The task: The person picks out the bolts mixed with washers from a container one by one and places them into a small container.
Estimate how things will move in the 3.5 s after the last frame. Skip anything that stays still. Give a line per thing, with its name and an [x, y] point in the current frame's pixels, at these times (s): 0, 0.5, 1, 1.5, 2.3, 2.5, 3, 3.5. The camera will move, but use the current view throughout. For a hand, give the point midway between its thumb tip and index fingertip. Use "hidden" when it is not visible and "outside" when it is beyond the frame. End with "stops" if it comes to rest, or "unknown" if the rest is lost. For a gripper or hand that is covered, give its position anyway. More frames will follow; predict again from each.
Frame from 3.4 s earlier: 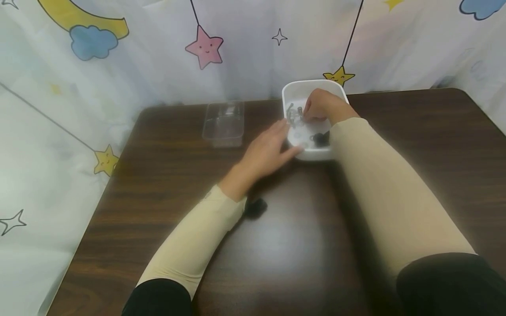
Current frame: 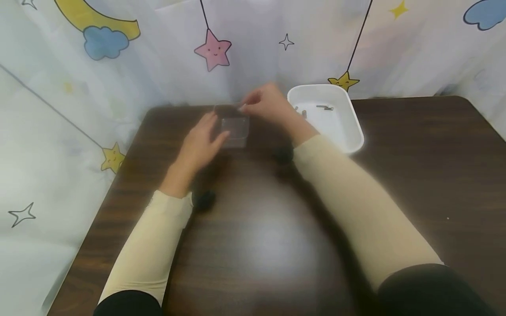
silver bolt: hidden [226, 122] [224, 125] [222, 132] [222, 133] [222, 133] hidden hidden

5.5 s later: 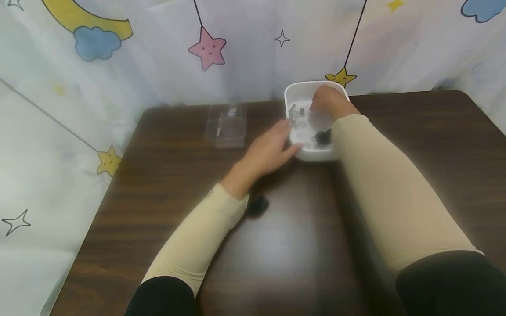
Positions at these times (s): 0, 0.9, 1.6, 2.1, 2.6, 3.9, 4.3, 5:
long dark metal bolt: hidden hidden [307, 114] [307, 114] hidden [304, 103] [296, 95] [276, 89]

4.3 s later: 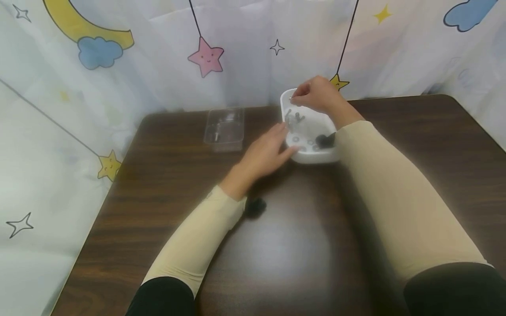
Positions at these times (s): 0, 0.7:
long dark metal bolt: [291, 100] [271, 95]
left hand: [297, 135] [278, 134]
right hand: [295, 100] [273, 97]

